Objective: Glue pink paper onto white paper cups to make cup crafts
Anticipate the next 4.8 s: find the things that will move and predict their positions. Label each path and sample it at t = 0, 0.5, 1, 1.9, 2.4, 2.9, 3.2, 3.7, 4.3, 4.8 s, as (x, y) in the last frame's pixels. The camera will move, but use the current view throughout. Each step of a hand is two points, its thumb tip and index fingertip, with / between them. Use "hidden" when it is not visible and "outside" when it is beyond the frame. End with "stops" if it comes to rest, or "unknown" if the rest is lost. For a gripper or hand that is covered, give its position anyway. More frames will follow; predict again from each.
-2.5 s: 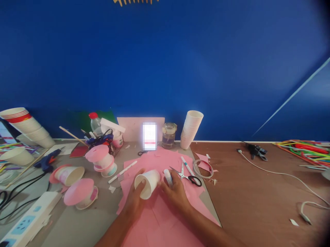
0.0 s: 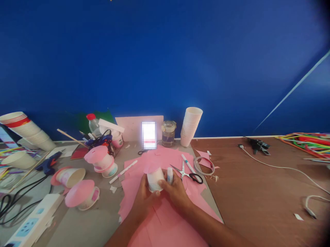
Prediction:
white paper cup with pink paper top: (155, 178) (153, 177) (147, 173) (151, 175) (149, 173) (152, 172) (162, 163) (159, 165) stops
white glue stick: hidden (172, 176) (169, 175) (170, 177) (160, 193) (164, 183) (171, 175) (172, 175) (167, 174) (160, 197)
left hand: (160, 190)/(157, 172) (154, 186)/(158, 171) (148, 181)/(150, 170) (151, 186)/(152, 175) (145, 181)/(143, 170) (141, 179)/(148, 171) (141, 178)/(143, 175) (122, 180)/(128, 174) (144, 176)/(140, 170) (143, 177)/(144, 176)

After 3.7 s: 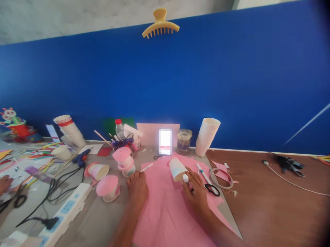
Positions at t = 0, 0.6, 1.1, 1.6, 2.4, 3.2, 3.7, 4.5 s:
white glue stick: (187, 181) (183, 180) (177, 198) (174, 195) (175, 194) (176, 194) (175, 195) (149, 179)
clear glue stick cap: hidden (159, 179) (163, 183) (164, 185) (166, 188) (168, 188) (168, 189) hidden
left hand: (140, 180)/(145, 176) (161, 178)/(158, 172) (161, 179)/(162, 178) (163, 181)/(166, 182) (163, 182)/(165, 182) (166, 191)/(168, 182) (166, 193)/(168, 182) (150, 176)/(149, 168)
right hand: (184, 181)/(183, 173) (182, 183)/(178, 172) (177, 203)/(172, 188) (175, 199)/(172, 193) (176, 196)/(173, 193) (176, 195)/(174, 193) (175, 197)/(173, 194) (195, 173)/(193, 167)

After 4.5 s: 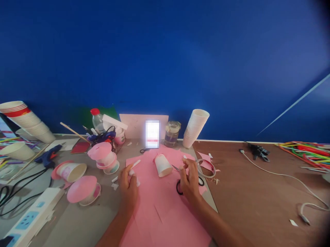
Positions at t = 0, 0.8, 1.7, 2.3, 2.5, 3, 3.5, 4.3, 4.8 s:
white paper cup with pink paper top: (162, 165) (162, 165) (155, 177) (160, 180) (161, 180) (160, 180) (159, 179) (156, 174) (161, 177)
white glue stick: (134, 177) (124, 183) stops
white marker with teal band: (186, 160) (186, 160) (186, 160) (184, 160) (184, 160) (194, 154) (176, 172) (168, 179) (173, 172)
left hand: (135, 173)/(135, 164) (157, 189)/(156, 170) (153, 185)/(158, 171) (160, 189)/(165, 183) (159, 189)/(165, 182) (161, 188)/(165, 181) (159, 187)/(163, 176) (150, 177)/(161, 180) (154, 178)/(164, 184)
right hand: (183, 167)/(181, 161) (170, 175)/(167, 161) (182, 170)/(180, 160) (190, 162)/(190, 162) (192, 163)/(190, 164) (197, 159)/(196, 154) (182, 167)/(178, 165) (168, 178)/(170, 169) (169, 173)/(168, 165)

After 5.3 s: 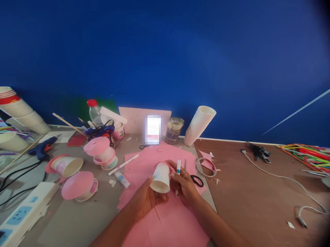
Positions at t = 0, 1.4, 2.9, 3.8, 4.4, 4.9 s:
right hand: (171, 173)/(169, 161) (169, 180)/(165, 166) (168, 180)/(167, 163) (168, 180)/(165, 167) (167, 178)/(166, 166) (167, 175)/(166, 165)

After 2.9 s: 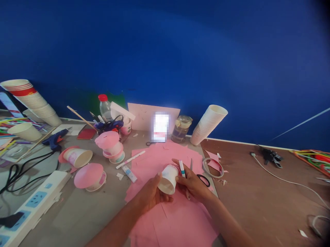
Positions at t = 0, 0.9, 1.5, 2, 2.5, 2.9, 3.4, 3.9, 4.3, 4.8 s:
white paper cup with pink paper top: (169, 179) (168, 179) (168, 178) (167, 174) (167, 174) (166, 173) (165, 172) (167, 176) (165, 170) (160, 167)
left hand: (159, 169)/(171, 183) (160, 171)/(170, 183) (159, 170)/(170, 182) (156, 169)/(169, 177) (157, 169)/(170, 178) (157, 168)/(170, 177) (155, 168)/(168, 176) (157, 170)/(170, 179) (157, 169)/(168, 176) (154, 169)/(166, 170)
right hand: (175, 177)/(174, 161) (175, 177)/(172, 164) (175, 175)/(172, 163) (174, 172)/(172, 162) (176, 172)/(174, 160) (175, 172)/(176, 159) (175, 174)/(173, 160) (175, 176)/(172, 161) (181, 169)/(180, 156) (177, 176)/(174, 168)

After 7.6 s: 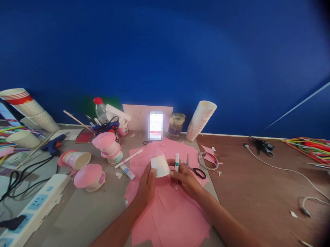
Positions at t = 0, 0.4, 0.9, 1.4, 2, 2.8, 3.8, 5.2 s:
white marker with teal band: (177, 169) (177, 171) (173, 173) (184, 167) (179, 173) (173, 189) (168, 199) (169, 200)
left hand: (155, 168)/(159, 162) (154, 167)/(154, 165) (160, 173)/(156, 159) (151, 174)/(145, 161) (172, 197)/(167, 182) (175, 192)/(175, 191) (171, 186)/(176, 196) (172, 186)/(176, 197)
right hand: (170, 172)/(166, 163) (168, 174)/(168, 164) (169, 176)/(165, 165) (182, 165)/(178, 166) (181, 168)/(173, 175) (176, 182)/(166, 185) (174, 175)/(169, 188) (174, 173)/(165, 185)

